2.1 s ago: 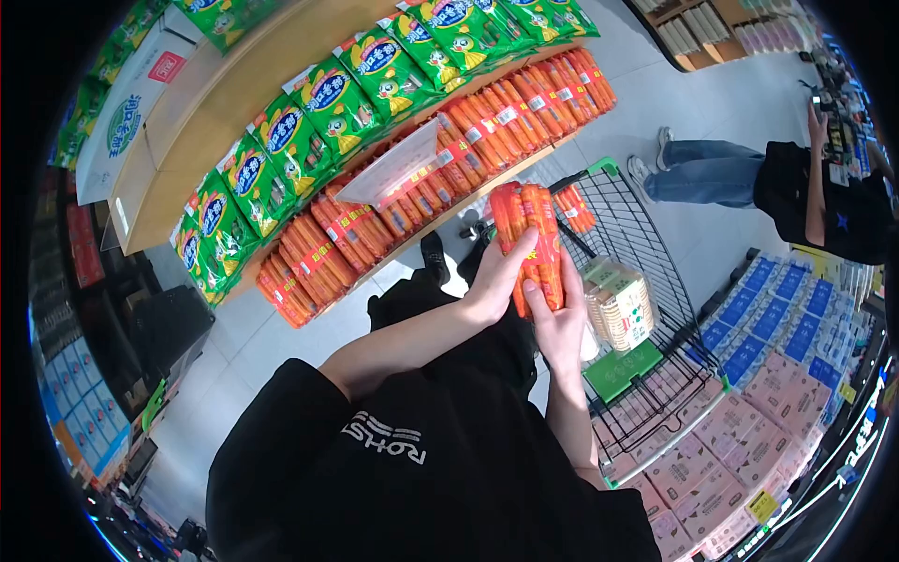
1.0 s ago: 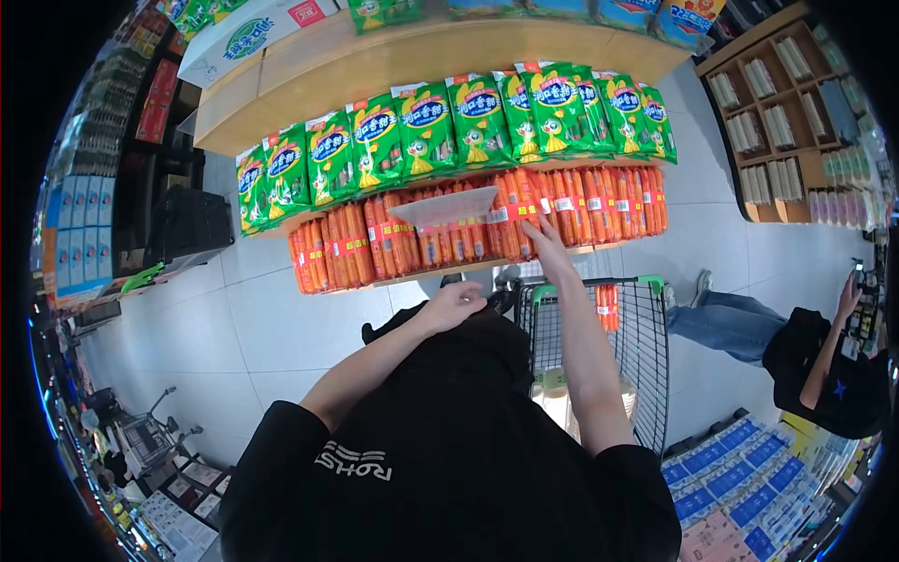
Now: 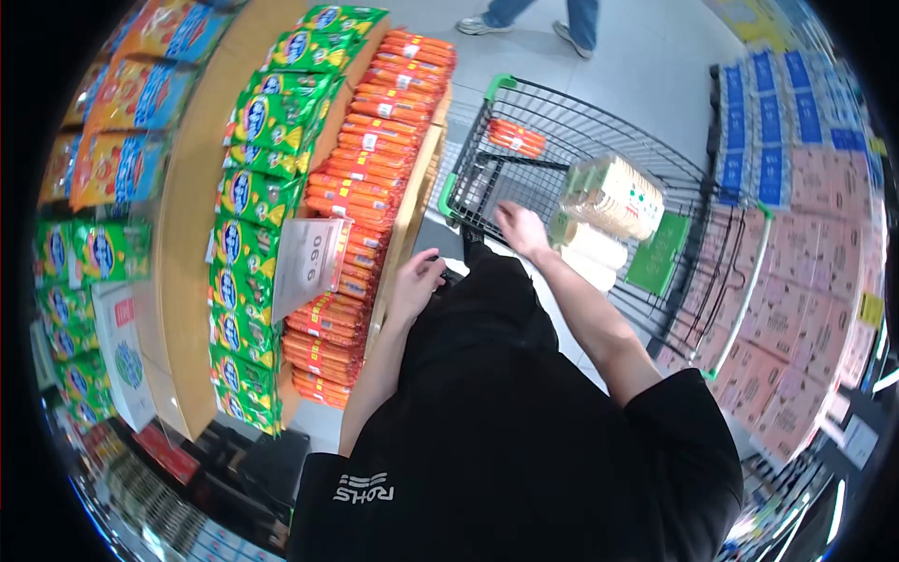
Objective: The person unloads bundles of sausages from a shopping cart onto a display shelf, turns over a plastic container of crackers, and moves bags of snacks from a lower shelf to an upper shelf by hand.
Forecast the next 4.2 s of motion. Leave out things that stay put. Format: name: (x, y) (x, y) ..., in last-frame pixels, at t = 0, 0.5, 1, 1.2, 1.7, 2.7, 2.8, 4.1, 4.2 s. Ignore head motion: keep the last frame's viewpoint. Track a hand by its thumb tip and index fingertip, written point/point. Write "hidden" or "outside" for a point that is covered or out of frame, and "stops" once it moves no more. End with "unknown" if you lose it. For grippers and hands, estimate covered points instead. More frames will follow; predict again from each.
orange sausage bundle in red net: (517, 138) (517, 138) (517, 138) (515, 140) (511, 151) (545, 191) (534, 217) (433, 318) (430, 316)
black wire shopping cart with green corners: (597, 218) (606, 218) (623, 196) stops
left hand: (442, 262)/(438, 253) (486, 249)/(480, 237) (515, 166)/(501, 158) (512, 142)/(493, 135) (514, 136)/(491, 129) (506, 144)/(515, 133) (483, 176)/(495, 150) (354, 444)/(338, 368) (351, 441)/(340, 363)
right hand: (494, 213)/(500, 207) (557, 279)/(565, 278) (559, 176)/(558, 179) (544, 149)/(548, 155) (546, 133)/(542, 141) (598, 218)/(613, 182) (589, 276)/(605, 225) (479, 448)/(459, 344) (480, 442)/(457, 349)

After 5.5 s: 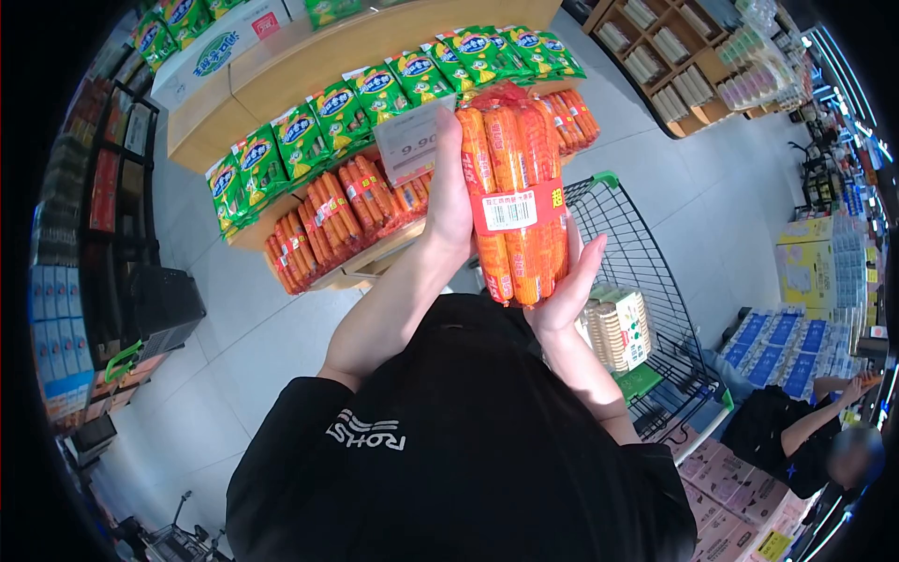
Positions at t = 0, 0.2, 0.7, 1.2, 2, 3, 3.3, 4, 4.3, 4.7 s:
orange sausage bundle in red net: (514, 201) (501, 202) (465, 203) (461, 213) (453, 224) (456, 233) (457, 236) (458, 239) (451, 249) (449, 246)
left hand: (425, 110)/(522, 114) (417, 113)/(507, 114) (386, 121)/(467, 113) (429, 141)/(453, 127) (470, 171)/(446, 126) (437, 173)/(454, 158) (439, 176)/(451, 159) (424, 171)/(442, 148) (395, 165)/(460, 149) (393, 163)/(452, 150)
right hand: (613, 237)/(547, 194) (599, 233)/(534, 195) (470, 296)/(515, 195) (482, 280)/(487, 207) (450, 291)/(477, 212) (492, 289)/(461, 238) (499, 289)/(463, 236) (485, 294)/(467, 240) (497, 295)/(458, 249) (494, 289)/(458, 248)

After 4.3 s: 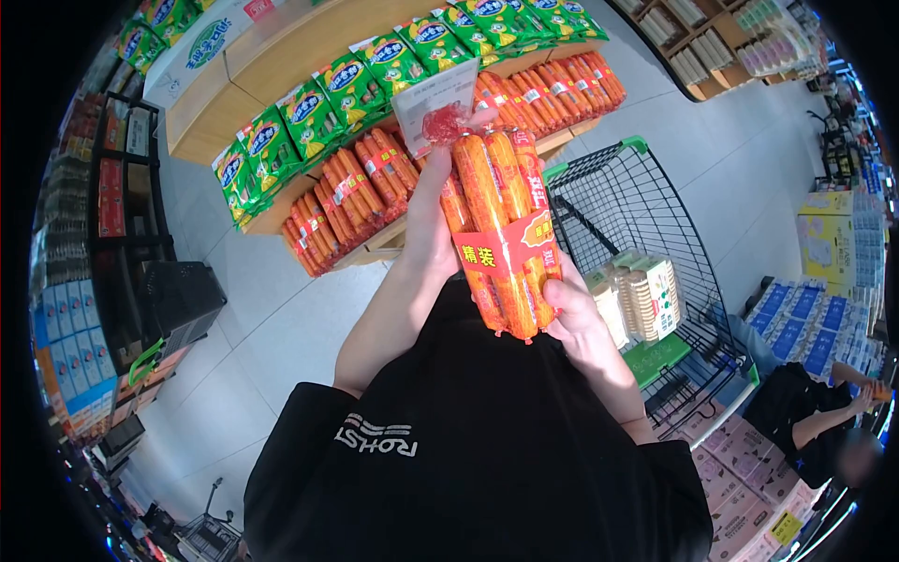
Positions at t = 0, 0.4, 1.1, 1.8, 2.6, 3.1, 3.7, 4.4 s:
orange sausage bundle in red net: (503, 236) (501, 234) (470, 241) (474, 239) (555, 129) (516, 97) (513, 99) (513, 107)
left hand: (428, 139)/(498, 119) (425, 137)/(489, 120) (445, 164)/(454, 158) (447, 168)/(458, 160) (540, 124)/(516, 111) (528, 129)/(515, 109) (524, 132)/(512, 111) (552, 217)/(550, 202)
right hand: (551, 284)/(499, 229) (547, 275)/(498, 226) (472, 278)/(485, 216) (519, 237)/(492, 230) (558, 137)/(579, 113) (524, 106)/(544, 77) (517, 105)/(539, 78) (596, 309)/(605, 308)

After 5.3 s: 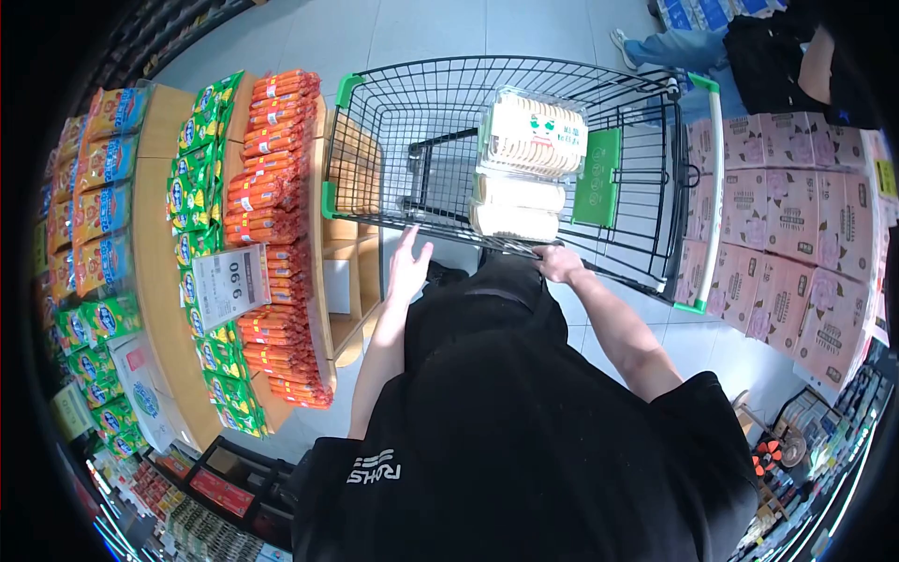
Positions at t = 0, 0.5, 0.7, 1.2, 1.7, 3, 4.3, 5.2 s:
clear plastic cracker container with green label: (535, 136) (535, 136) (535, 136) (531, 145) (529, 146) (456, 234) (383, 277) (397, 260)
left hand: (429, 245)/(416, 226) (453, 248)/(441, 234) (450, 250)/(444, 232) (452, 250)/(456, 237) (453, 248)/(455, 234) (344, 308)/(357, 246) (252, 381)/(270, 302) (306, 343)/(301, 291)
right hand: (533, 263)/(535, 253) (527, 278)/(535, 270) (538, 260)/(536, 253) (566, 164)/(577, 174) (562, 164)/(552, 174) (564, 259)/(549, 220) (489, 255)/(469, 243) (481, 233)/(480, 209)

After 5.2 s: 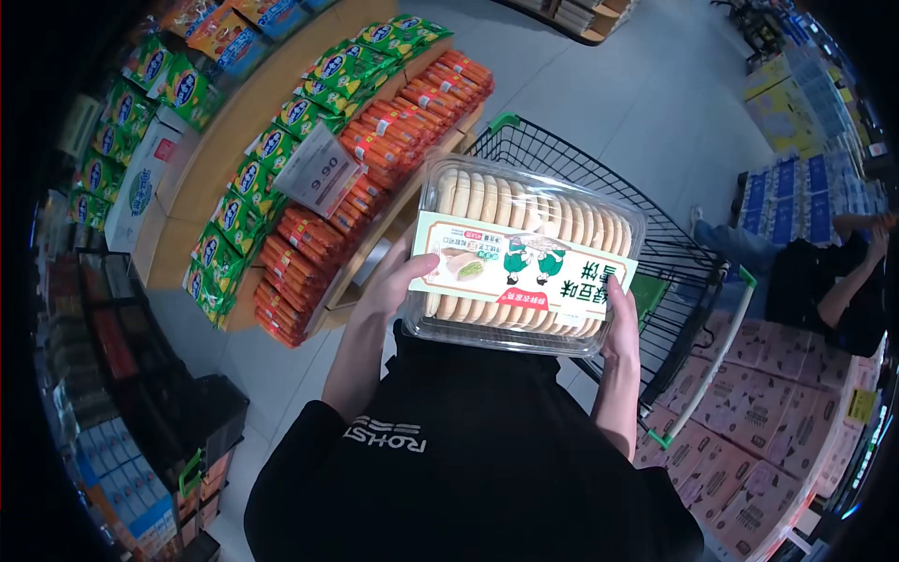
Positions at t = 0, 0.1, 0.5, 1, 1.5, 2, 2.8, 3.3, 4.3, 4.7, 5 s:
clear plastic cracker container with green label: (525, 260) (524, 259) (501, 253) (392, 222) (370, 244) (380, 236) (385, 222) (376, 221) (541, 208) (520, 197) (519, 198)
left hand: (433, 260)/(443, 222) (431, 262)/(442, 224) (397, 260)/(411, 223) (252, 300)/(305, 237) (280, 337)/(275, 276) (299, 321)/(288, 278) (321, 321)/(287, 274) (303, 308)/(286, 267) (419, 286)/(408, 277) (420, 326)/(405, 321) (435, 353)/(421, 351)
right hand: (611, 279)/(601, 267) (610, 275)/(599, 265) (591, 269)/(586, 253) (494, 242)/(477, 230) (470, 250)/(456, 244) (478, 213)/(458, 216) (484, 193)/(457, 196) (474, 194)/(449, 199) (571, 221)/(560, 222) (544, 204)/(539, 212) (545, 208)/(539, 214)

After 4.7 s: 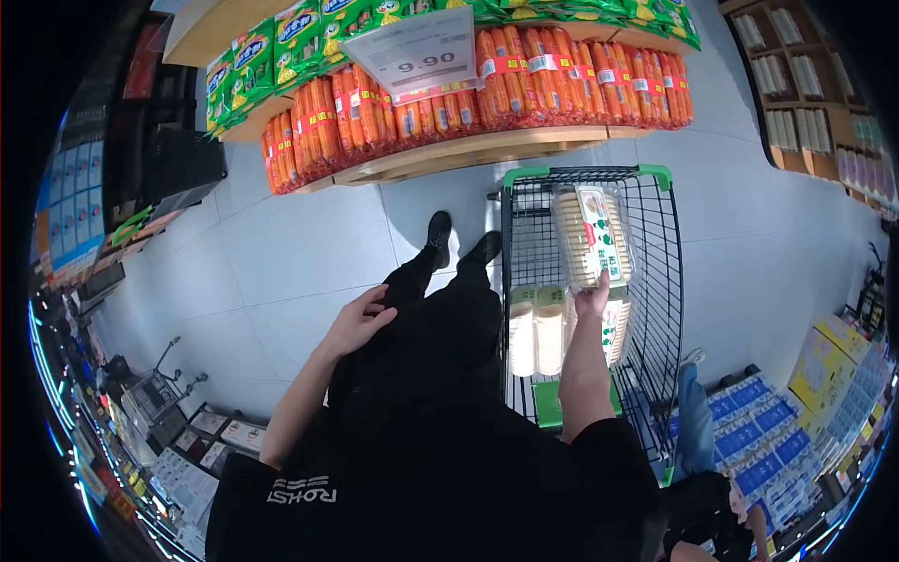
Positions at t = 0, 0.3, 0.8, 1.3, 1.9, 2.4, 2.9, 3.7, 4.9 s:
left hand: (393, 313)/(386, 285) (390, 336)/(381, 313) (389, 341)/(380, 322) (394, 325)/(387, 305) (358, 301)/(352, 283) (332, 240)/(332, 227) (305, 211)/(303, 197) (329, 160)/(327, 133) (338, 205)/(342, 187)
right hand: (607, 271)/(596, 266) (604, 268)/(594, 263) (588, 268)/(583, 270) (517, 323)/(523, 304) (520, 270)/(523, 263) (504, 272)/(515, 268) (508, 275)/(519, 273) (510, 276)/(522, 268) (508, 355)/(512, 357)

